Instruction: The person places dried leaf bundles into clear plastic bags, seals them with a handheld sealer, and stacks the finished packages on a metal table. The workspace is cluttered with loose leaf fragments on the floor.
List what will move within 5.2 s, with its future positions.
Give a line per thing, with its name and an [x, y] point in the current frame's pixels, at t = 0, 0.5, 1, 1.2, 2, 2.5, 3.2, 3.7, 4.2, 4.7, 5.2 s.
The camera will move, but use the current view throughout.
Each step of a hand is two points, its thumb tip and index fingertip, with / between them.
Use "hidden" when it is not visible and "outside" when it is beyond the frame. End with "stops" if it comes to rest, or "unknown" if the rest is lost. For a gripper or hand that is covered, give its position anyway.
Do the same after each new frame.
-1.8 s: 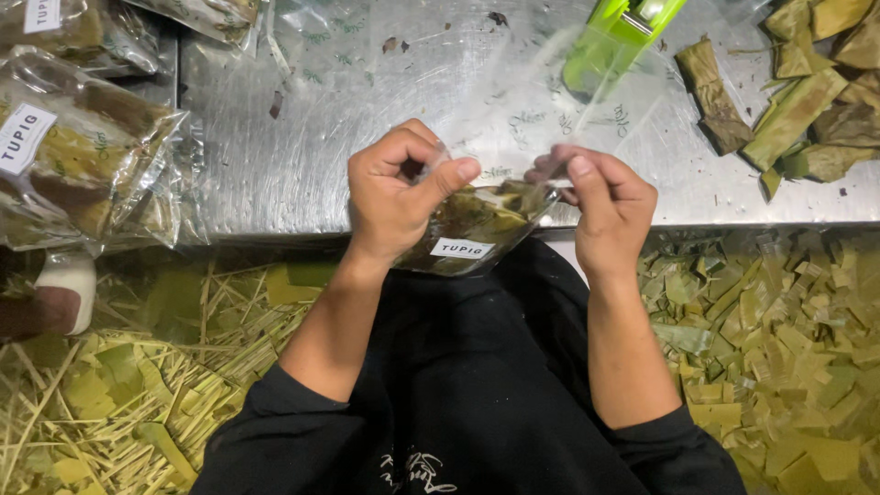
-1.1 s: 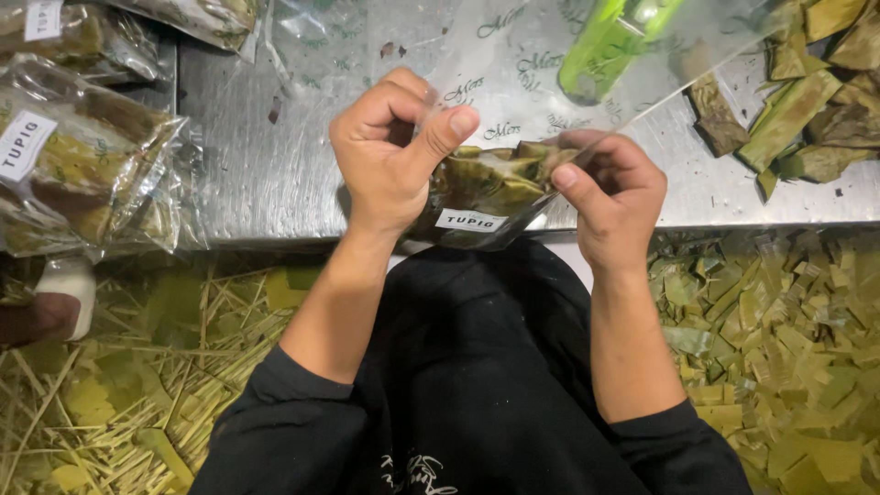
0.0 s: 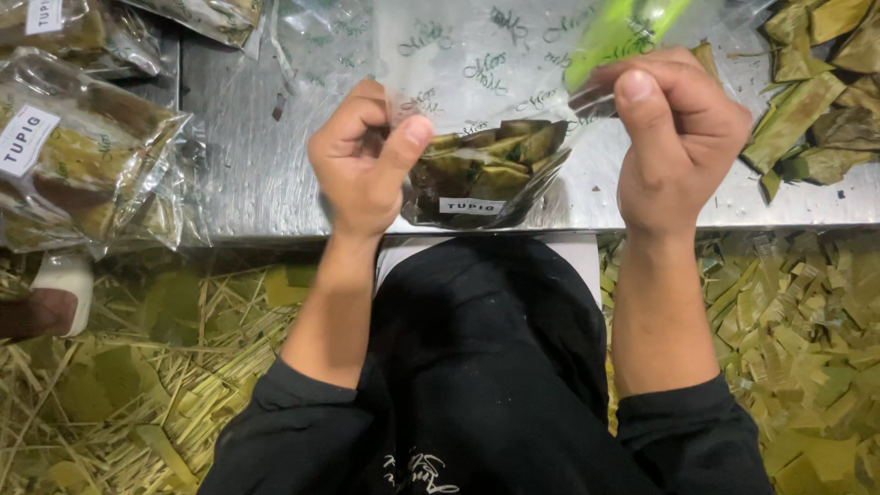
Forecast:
clear TUPIG bag of leaf bundles: [484, 165] [465, 163] [465, 160] [467, 163] [471, 157] [465, 159] [477, 139] [470, 145] stops
left hand: [426, 124]/[408, 130] [394, 108]/[400, 113] [382, 100]/[388, 109] [397, 109]/[393, 111] [378, 92]/[383, 104] [365, 86]/[371, 95] [460, 95]/[442, 89] [421, 240]/[434, 230] [409, 241]/[426, 226] [408, 230]/[424, 219] [407, 253]/[424, 245]
right hand: [630, 79]/[609, 78] [542, 128]/[549, 112] [553, 119]/[564, 86] [581, 99]/[582, 73] [598, 102]/[590, 85] [550, 123]/[543, 119] [562, 113]/[565, 110] [528, 230]/[542, 208] [528, 231]/[532, 218] [520, 228]/[525, 210] [510, 264]/[518, 256]

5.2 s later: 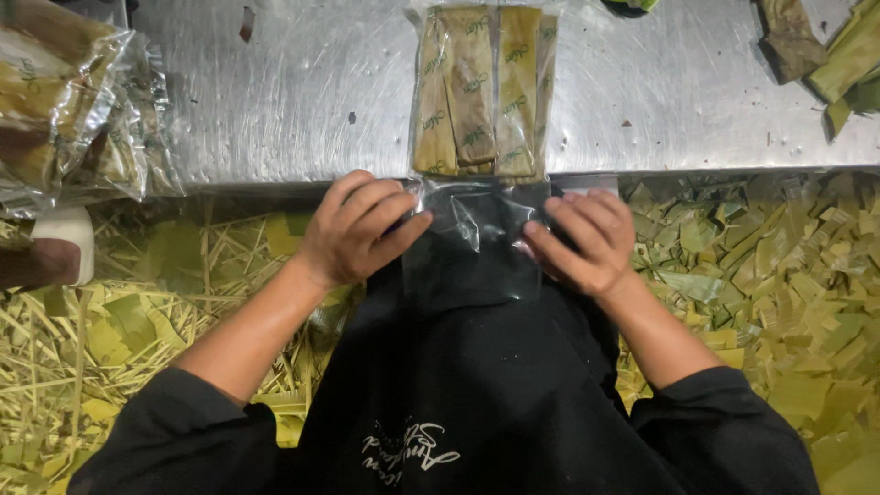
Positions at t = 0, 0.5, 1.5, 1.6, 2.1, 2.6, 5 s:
clear TUPIG bag of leaf bundles: [484, 99] [484, 111] [488, 119] [488, 116] [487, 113] [510, 117] [540, 136]
left hand: [410, 219]/[430, 212] [450, 217]/[454, 204] [437, 93]/[420, 116] [437, 93]/[419, 116] [437, 108]/[411, 128] [467, 139]/[444, 154] outside
right hand: [523, 234]/[534, 227] [521, 232]/[515, 217] [547, 64]/[543, 113] [539, 57]/[546, 108] [526, 47]/[546, 92] [531, 50]/[556, 56] [497, 201]/[536, 39]

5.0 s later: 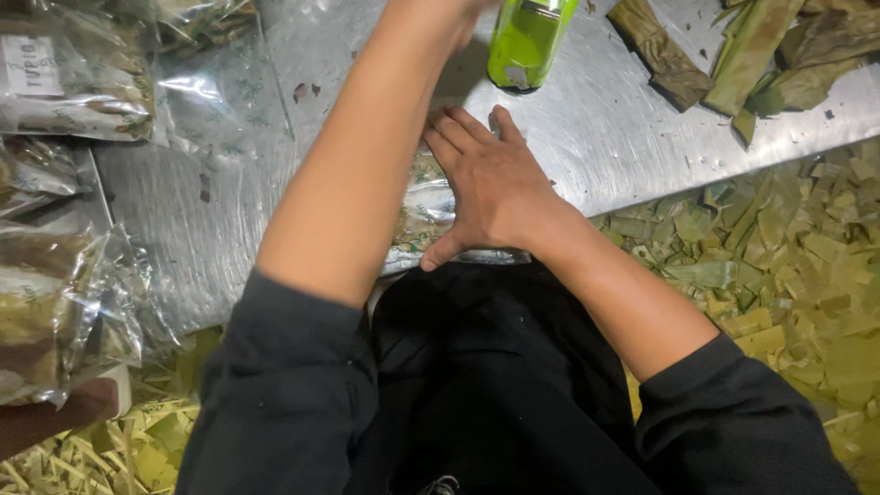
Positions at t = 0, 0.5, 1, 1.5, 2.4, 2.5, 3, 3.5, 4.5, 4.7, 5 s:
clear TUPIG bag of leaf bundles: [454, 203] [447, 204] [439, 208] [433, 208] [435, 200] [430, 196] [440, 203] [437, 208] [426, 197] [432, 194] [434, 193]
left hand: [536, 2]/[512, 16] [530, 36]/[513, 54] [404, 94]/[396, 82] [413, 157]/[406, 124] [402, 153]/[399, 133] [406, 129]/[390, 140] outside/[482, 5] [496, 49]/[481, 60] [402, 215]/[374, 263] [393, 212]/[352, 248] [424, 215]/[379, 199]
right hand: [429, 272]/[428, 120] [431, 270]/[433, 117] [428, 275]/[429, 122] [432, 276]/[430, 120] [421, 270]/[436, 108] [420, 269]/[432, 106] [423, 269]/[434, 111] [418, 267]/[423, 124] [421, 250]/[445, 103] [422, 252]/[445, 101] [434, 253]/[444, 99]

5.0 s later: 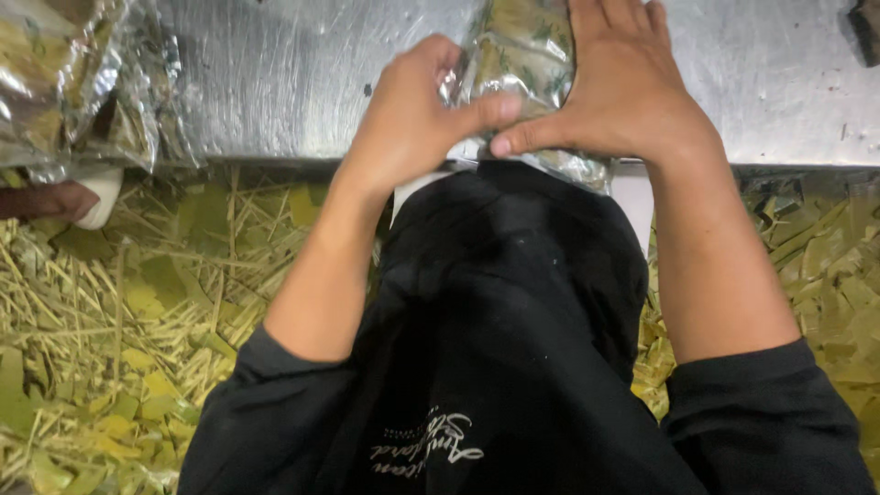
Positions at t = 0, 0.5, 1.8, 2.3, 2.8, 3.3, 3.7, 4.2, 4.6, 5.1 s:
clear TUPIG bag of leaf bundles: [533, 83] [535, 83] outside outside stops
clear TUPIG bag of leaf bundles: hidden hidden hidden outside outside [207, 62] [341, 59] [388, 74] [392, 89] [400, 111]
left hand: [514, 106]/[465, 81] [492, 136]/[475, 73] outside outside outside unknown
right hand: [505, 159]/outside [536, 160]/outside [537, 25]/outside unknown

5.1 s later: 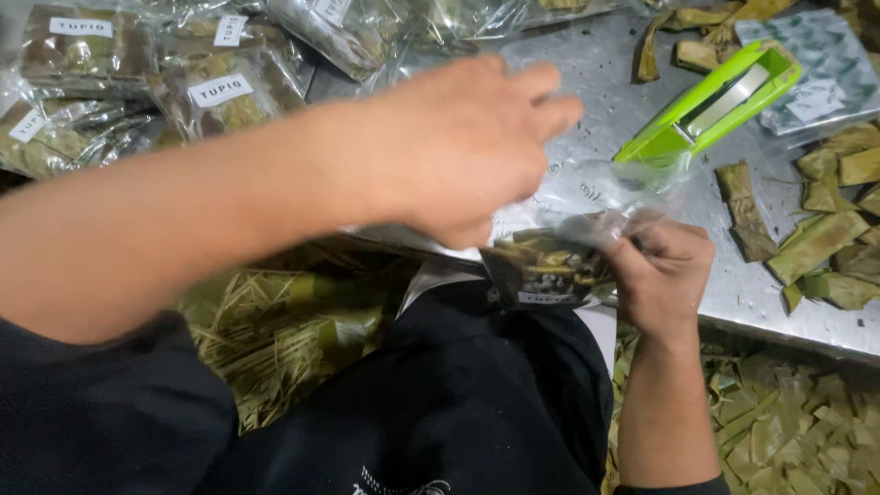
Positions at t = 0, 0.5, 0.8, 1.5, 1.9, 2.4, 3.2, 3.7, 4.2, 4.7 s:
clear TUPIG bag of leaf bundles: [550, 261] [559, 266] [564, 267] [549, 265] [556, 268] [542, 268] [537, 268] [548, 267] [555, 259] [563, 233]
left hand: [466, 219]/[480, 202] [556, 196]/[537, 146] [517, 226]/[504, 195] [553, 206]/[544, 131] [611, 238]/[589, 184] [657, 221]/[623, 178] [590, 215]/[585, 171] [555, 230]/[531, 190] [508, 198]/[474, 166] [548, 260]/[552, 188]
right hand: [599, 231]/[601, 241] [630, 221]/[609, 228] [622, 224]/[606, 236] [616, 221]/[604, 230] [598, 223]/[593, 233] [575, 227]/[567, 236] [580, 227]/[575, 238] [602, 221]/[592, 233] [619, 218]/[602, 227] [660, 183]/[618, 194]

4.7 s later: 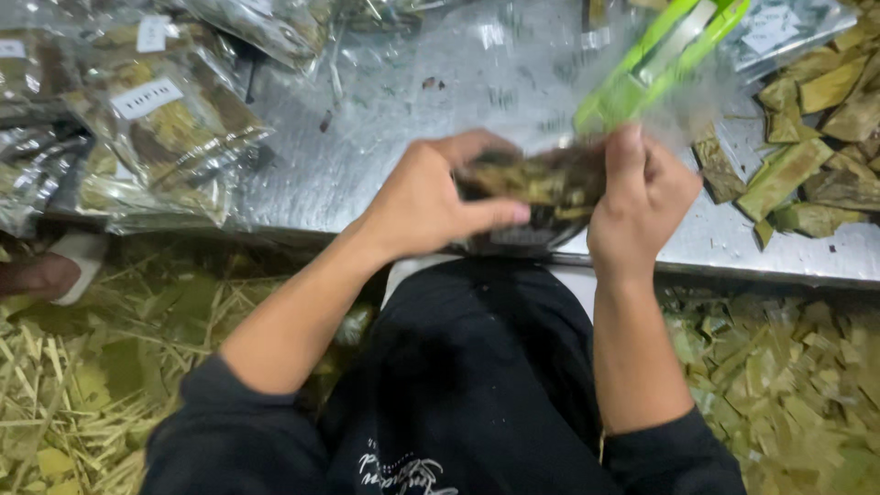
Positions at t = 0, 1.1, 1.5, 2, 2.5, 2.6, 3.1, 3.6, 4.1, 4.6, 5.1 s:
clear TUPIG bag of leaf bundles: [533, 195] [553, 193] [544, 194] [546, 202] [526, 215] [537, 188] [494, 169] [493, 172] [483, 202] [486, 200] [490, 199]
left hand: [521, 226]/[517, 150] [540, 233]/[534, 185] [526, 246]/[525, 200] [525, 233]/[520, 186] [524, 197]/[514, 173] [520, 193]/[518, 154] [441, 261]/[451, 239] [434, 293]/[445, 283] [455, 261]/[454, 258] [468, 203]/[453, 196] [463, 182]/[451, 180]
right hand: [624, 127]/[587, 146] [567, 164]/[586, 143] [593, 163]/[591, 147] [579, 186]/[581, 164] [581, 178]/[576, 167] [586, 175]/[586, 156] [525, 263]/[535, 235] [531, 296]/[533, 281] [528, 263]/[521, 255] [554, 210]/[548, 211] [542, 181]/[540, 197]

